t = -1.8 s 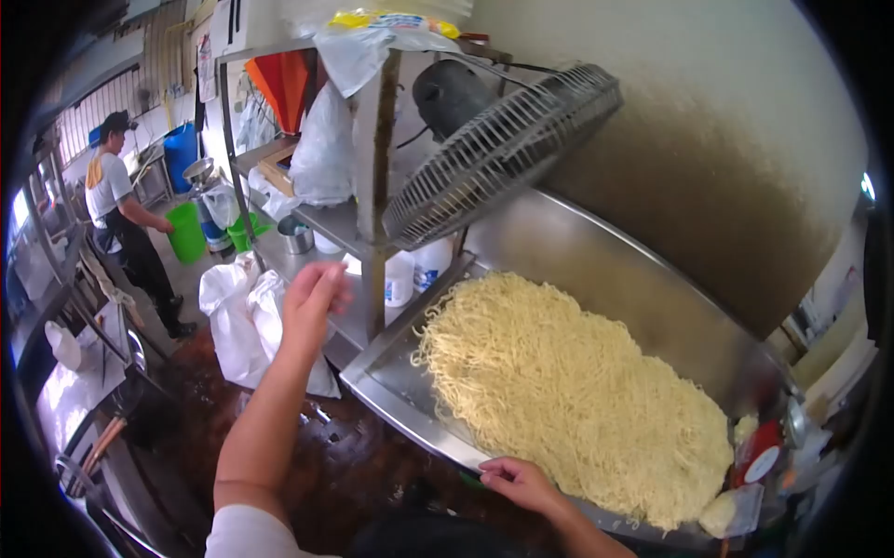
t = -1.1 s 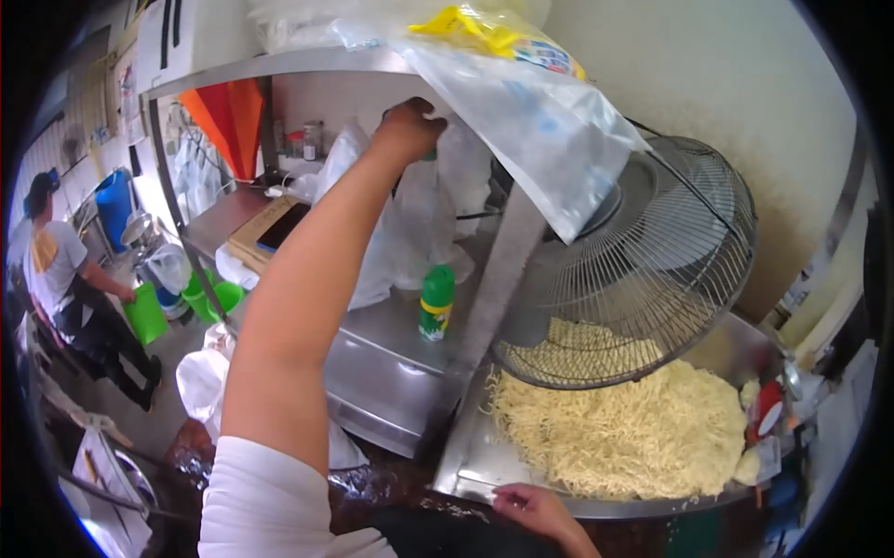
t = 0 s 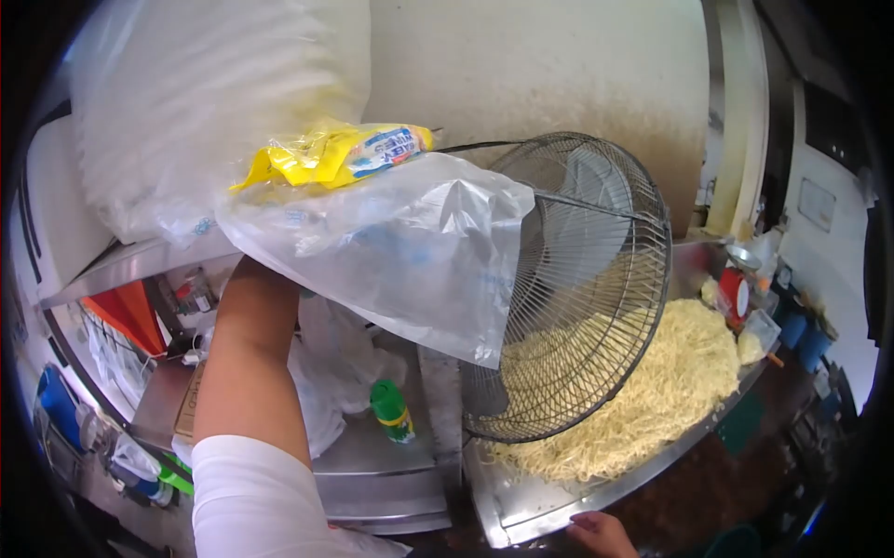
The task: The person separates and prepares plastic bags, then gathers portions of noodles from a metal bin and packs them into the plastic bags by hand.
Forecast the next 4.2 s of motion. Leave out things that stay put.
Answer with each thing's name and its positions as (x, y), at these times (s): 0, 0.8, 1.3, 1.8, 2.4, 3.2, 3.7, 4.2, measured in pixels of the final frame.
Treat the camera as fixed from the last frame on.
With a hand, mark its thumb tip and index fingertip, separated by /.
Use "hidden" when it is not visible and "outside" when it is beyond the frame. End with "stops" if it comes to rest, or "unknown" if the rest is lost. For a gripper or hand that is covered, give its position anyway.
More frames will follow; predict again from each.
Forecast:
clear plastic bag: (316, 398) (304, 385) (305, 391) (269, 356) (699, 424) (797, 366) (807, 353) (814, 332)
left hand: (312, 174)/(302, 164) (247, 160)/(241, 156) (244, 176)/(249, 156) (218, 351)/(231, 326) (723, 414)/(721, 401) (807, 364)/(803, 349) (804, 315)/(814, 323) (815, 309)/(814, 309)
right hand: (571, 530)/(575, 520) (560, 531)/(564, 521) (536, 538)/(536, 526) (535, 544)/(532, 530) (757, 462)/(748, 426) (812, 360)/(811, 359) (819, 342)/(815, 339) (822, 314)/(817, 313)

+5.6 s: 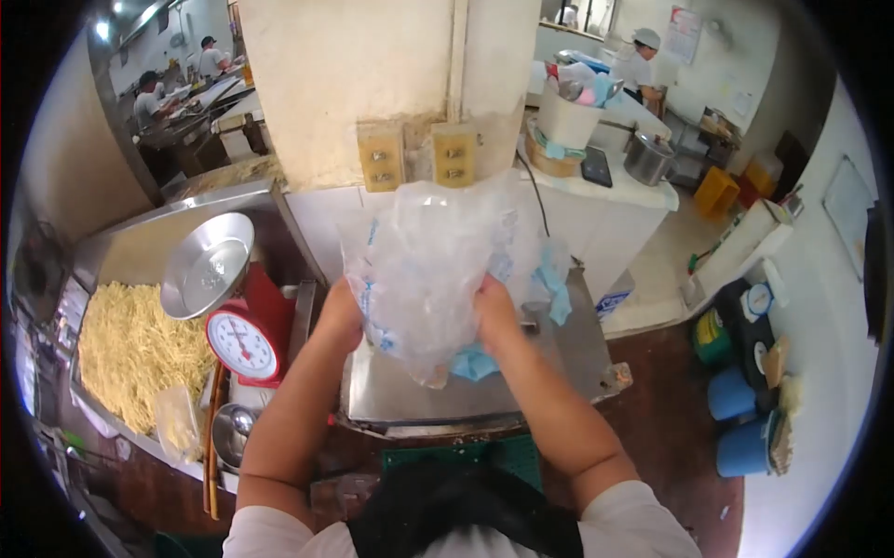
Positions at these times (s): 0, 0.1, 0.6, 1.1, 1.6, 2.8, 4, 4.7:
clear plastic bag: (422, 279) (425, 284) (424, 321) (412, 315) (429, 332) stops
light blue label backing strip: (475, 364) (475, 364) (475, 364) (475, 364) (475, 364) (475, 364) (485, 349) (487, 345)
left hand: (377, 272)/(389, 267) (384, 286)/(394, 281) (382, 308)/(393, 309) (374, 338)/(399, 316) (361, 325)/(356, 299) (439, 416)/(450, 412) (510, 353)/(511, 367) (496, 342)/(500, 354)
right hand: (457, 283)/(448, 267) (458, 293)/(450, 277) (457, 331)/(455, 315) (450, 348)/(463, 321) (503, 343)/(514, 308) (534, 355)/(535, 343) (533, 357)/(527, 346) (541, 351)/(540, 344)

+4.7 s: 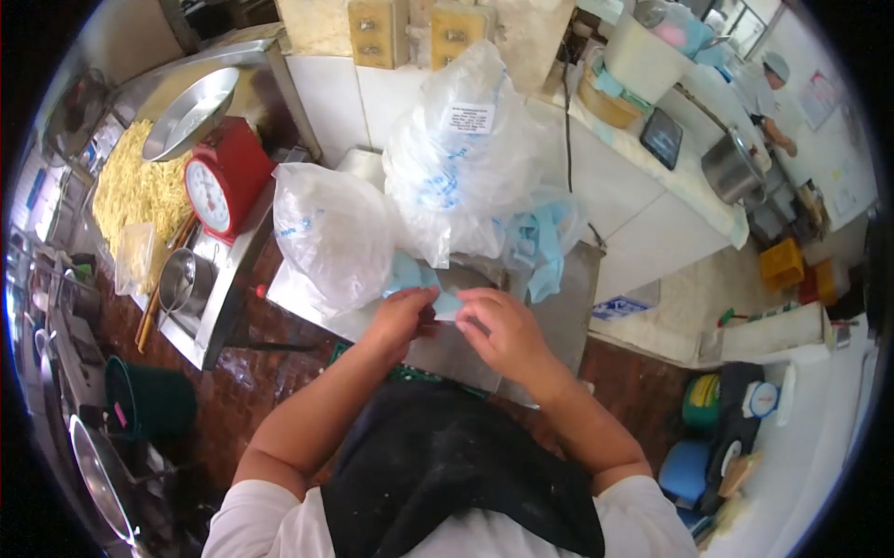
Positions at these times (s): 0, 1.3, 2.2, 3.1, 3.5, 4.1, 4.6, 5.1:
clear plastic bag: (332, 234) (325, 242) (315, 249) (332, 218) (342, 160) outside (485, 116) (453, 174)
small white printed label: (447, 315) (306, 228) (286, 244) (306, 198) (340, 45) outside (490, 53) (458, 156)
left hand: (432, 283)/(433, 299) (310, 232)/(311, 183) (281, 228)/(277, 182) (266, 255)/(293, 247) (303, 272)/(315, 271) outside (504, 129)/(412, 42) (474, 195)/(432, 139)
right hand: (465, 323)/(467, 313) (337, 220)/(357, 204) (359, 199)/(363, 177) (341, 151)/(344, 144) (391, 18)/(384, 34) outside (520, 39)/(504, 48) (486, 126)/(474, 130)

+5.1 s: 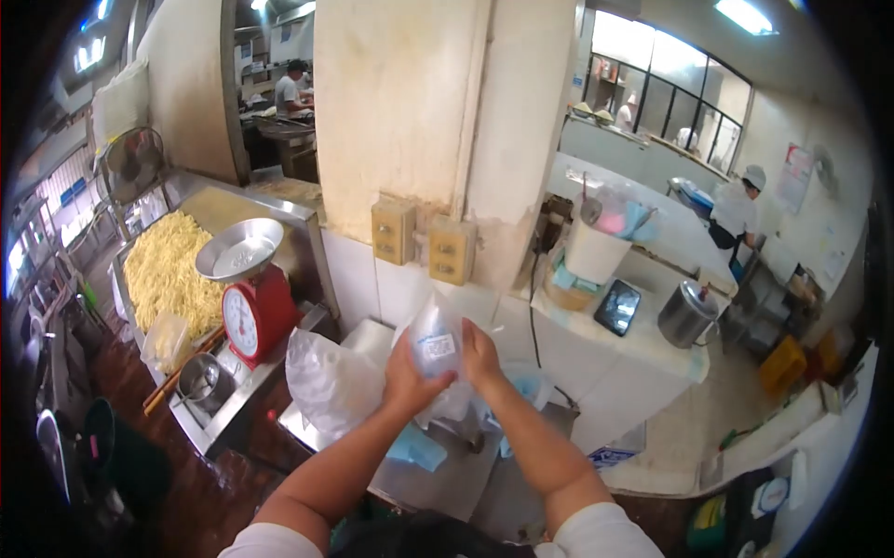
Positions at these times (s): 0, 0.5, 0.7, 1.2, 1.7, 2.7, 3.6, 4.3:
light blue label backing strip: (418, 448) (418, 448) (418, 448) (418, 448) (403, 435) (401, 432) (408, 432) (408, 453)
small white printed label: (437, 347) (438, 339) (438, 336) (438, 326) stops
small white printed label: hidden hidden hidden hidden (420, 466) (420, 462) (428, 465) (314, 394)
left hand: (451, 372)/(424, 329) (467, 335)/(420, 289) (461, 339)/(428, 305) (421, 493)/(420, 484) (412, 450)/(411, 459) (417, 442)/(416, 455) (420, 431)/(422, 444) (292, 395)/(273, 349)
right hand: (464, 321)/(457, 321) (468, 336)/(465, 332) (474, 341)/(471, 333) (452, 452)/(454, 446) (427, 460)/(425, 456) (431, 461)/(432, 450) (443, 469)/(446, 461) (326, 390)/(330, 386)

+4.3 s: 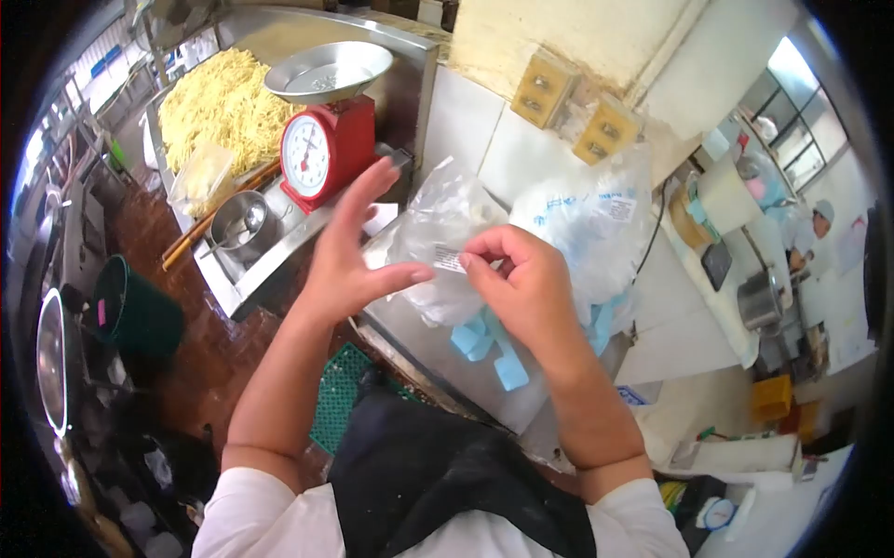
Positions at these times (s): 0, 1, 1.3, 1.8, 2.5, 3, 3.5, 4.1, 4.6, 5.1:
clear plastic bag: (444, 244) (452, 250) (452, 248) (472, 207) (651, 95) (654, 161) (588, 238) (580, 240) (583, 242) (578, 249)
small white printed label: (450, 259) (465, 241) (466, 241) (509, 193) (773, 82) (723, 129) hidden hidden hidden hidden
left hand: (424, 257)/(394, 186) (442, 250)/(460, 212) (436, 216)/(445, 192) (428, 110)/(434, 111) (513, 171)/(432, 10) (730, 185)/(657, 62) (612, 258)/(595, 195) (581, 260)/(563, 186) (617, 231)/(581, 168) (599, 237)/(573, 188)
right hand: (471, 257)/(476, 251) (480, 263)/(501, 249) (506, 252)/(517, 237) (555, 199)/(559, 200) (767, 74)/(744, 75) (706, 110)/(691, 116) (633, 191)/(608, 188) (618, 210)/(606, 202) (568, 243)/(593, 200) (570, 260)/(600, 213)

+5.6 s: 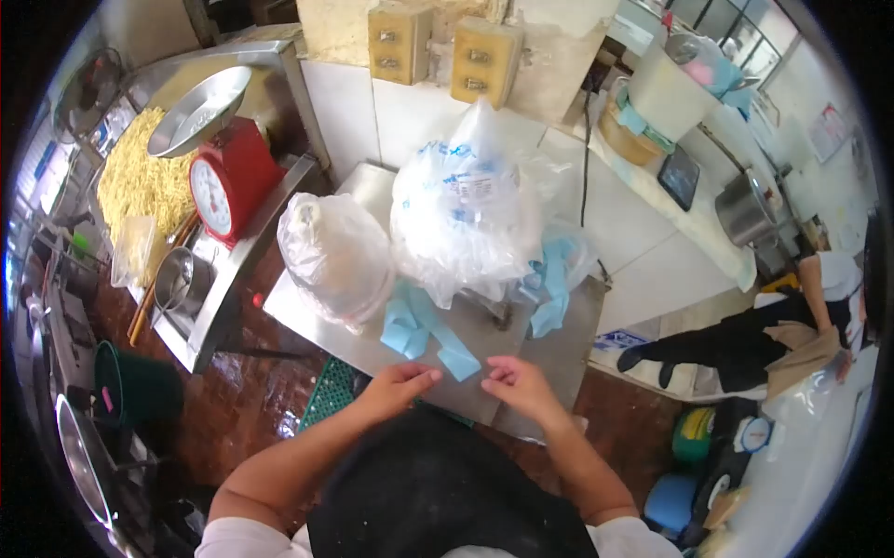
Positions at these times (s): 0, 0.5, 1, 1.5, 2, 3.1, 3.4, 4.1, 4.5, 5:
clear plastic bag: (335, 257) (335, 257) (335, 257) (335, 257) (335, 257) (335, 257) (335, 257) (323, 252) (331, 251) (317, 250)
light blue label backing strip: (423, 329) (422, 323) (418, 322) (412, 323) (417, 317) (398, 334) stops
small white printed label: hidden (442, 383) (446, 376) (450, 377) (452, 362) (306, 278) (313, 273) (328, 258) (329, 256) (313, 254)
left hand: (440, 375)/(439, 372) (437, 334)/(439, 340) (444, 344)/(450, 348) (446, 345)/(445, 363) (446, 325)/(446, 348) (352, 280)/(311, 196) (334, 302)/(300, 197) (316, 257)/(322, 196) (297, 262)/(315, 210) (271, 224)/(275, 214)
right hand: (485, 376)/(489, 363) (458, 379)/(462, 370) (464, 368)/(469, 349) (463, 368)/(468, 354) (472, 369)/(474, 362) (317, 282)/(332, 277) (325, 264)/(337, 261) (350, 254)/(372, 240) (367, 256)/(379, 227) (372, 240)/(377, 225)

